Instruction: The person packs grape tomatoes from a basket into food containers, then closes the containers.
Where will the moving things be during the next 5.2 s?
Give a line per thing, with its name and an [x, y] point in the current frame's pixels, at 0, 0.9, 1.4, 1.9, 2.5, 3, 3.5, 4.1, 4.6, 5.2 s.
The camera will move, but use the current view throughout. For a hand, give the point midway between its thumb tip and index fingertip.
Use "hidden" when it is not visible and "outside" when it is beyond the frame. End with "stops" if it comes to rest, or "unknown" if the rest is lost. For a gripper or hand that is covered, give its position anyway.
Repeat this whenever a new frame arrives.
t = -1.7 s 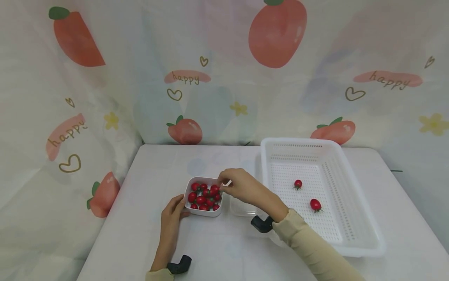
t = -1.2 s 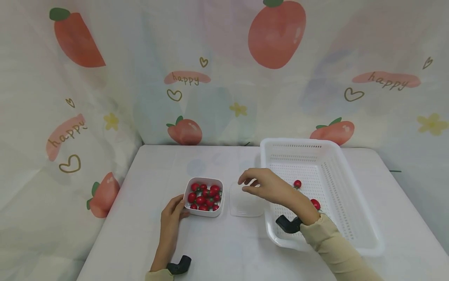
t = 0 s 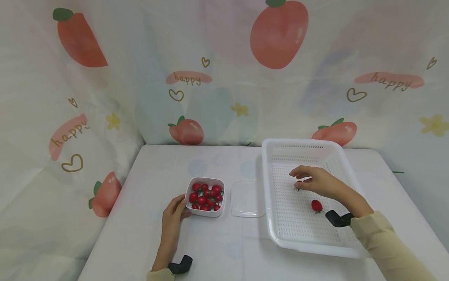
larger red grape tomato: [316, 205] [316, 205] [316, 203] [310, 196] [301, 182] [285, 178] [259, 174] [232, 177] [214, 183] [204, 190]
right hand: [299, 181] [317, 203] [318, 205] [312, 197] [308, 182] [292, 177] [266, 175] [237, 179] [219, 184] [210, 193]

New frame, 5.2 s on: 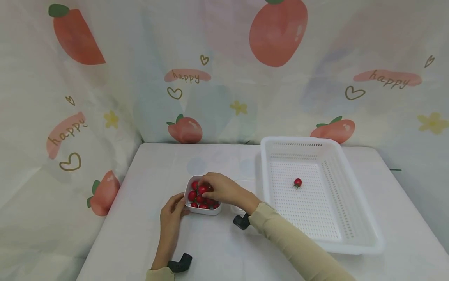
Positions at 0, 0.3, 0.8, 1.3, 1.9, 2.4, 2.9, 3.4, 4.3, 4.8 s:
right hand: [209, 191] [208, 193] [209, 193] [211, 189] [222, 183] [242, 178] [272, 172] [294, 171] [305, 180] [304, 184]

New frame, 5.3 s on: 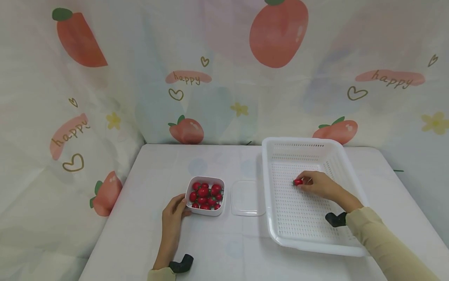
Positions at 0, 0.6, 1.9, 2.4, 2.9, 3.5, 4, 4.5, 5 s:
smaller red grape tomato: [298, 182] [292, 172] [253, 170] [228, 175] [215, 187] [209, 196] [210, 198] hidden hidden
right hand: [304, 185] [299, 176] [259, 173] [235, 178] [221, 188] [214, 199] [215, 201] [217, 197] [230, 194]

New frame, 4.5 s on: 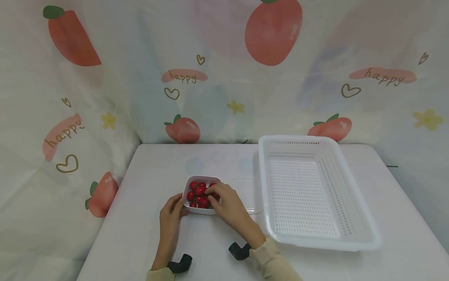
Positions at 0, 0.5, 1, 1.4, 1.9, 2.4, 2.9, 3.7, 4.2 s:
translucent plastic lid: [247, 195] [247, 195] [247, 195] [247, 195] [247, 195] [242, 196] [239, 203] [237, 204] [225, 198]
left hand: [192, 195] [191, 195] [193, 196] [217, 203] [244, 208] [244, 206] [242, 207] [237, 206] [217, 198]
right hand: [215, 195] [227, 192] [245, 189] [251, 190] [256, 193] [258, 196] [255, 203] [258, 205] [254, 196]

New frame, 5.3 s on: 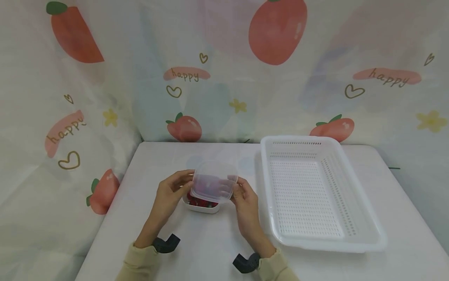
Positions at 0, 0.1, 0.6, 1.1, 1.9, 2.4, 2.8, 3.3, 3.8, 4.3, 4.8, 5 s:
translucent plastic lid: [214, 183] [213, 182] [208, 183] [203, 183] [200, 186] [200, 186] [200, 187] [201, 189] stops
left hand: [202, 178] [201, 178] [198, 178] [196, 172] [191, 181] [193, 181] [192, 181] [193, 184] [192, 186] [193, 185] [193, 200] [198, 205]
right hand: [238, 181] [238, 182] [233, 183] [228, 185] [224, 190] [223, 187] [220, 188] [219, 194] [216, 196] [220, 189] [228, 175] [227, 173]

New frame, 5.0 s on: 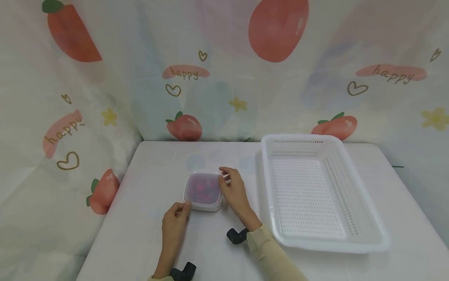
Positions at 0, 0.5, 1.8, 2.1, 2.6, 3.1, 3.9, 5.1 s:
left hand: [198, 205] [195, 204] [196, 180] [196, 180] [198, 179] [198, 180] [208, 178] [198, 184]
right hand: [228, 172] [229, 178] [228, 192] [227, 193] [230, 185] [228, 184] [218, 179] [225, 183]

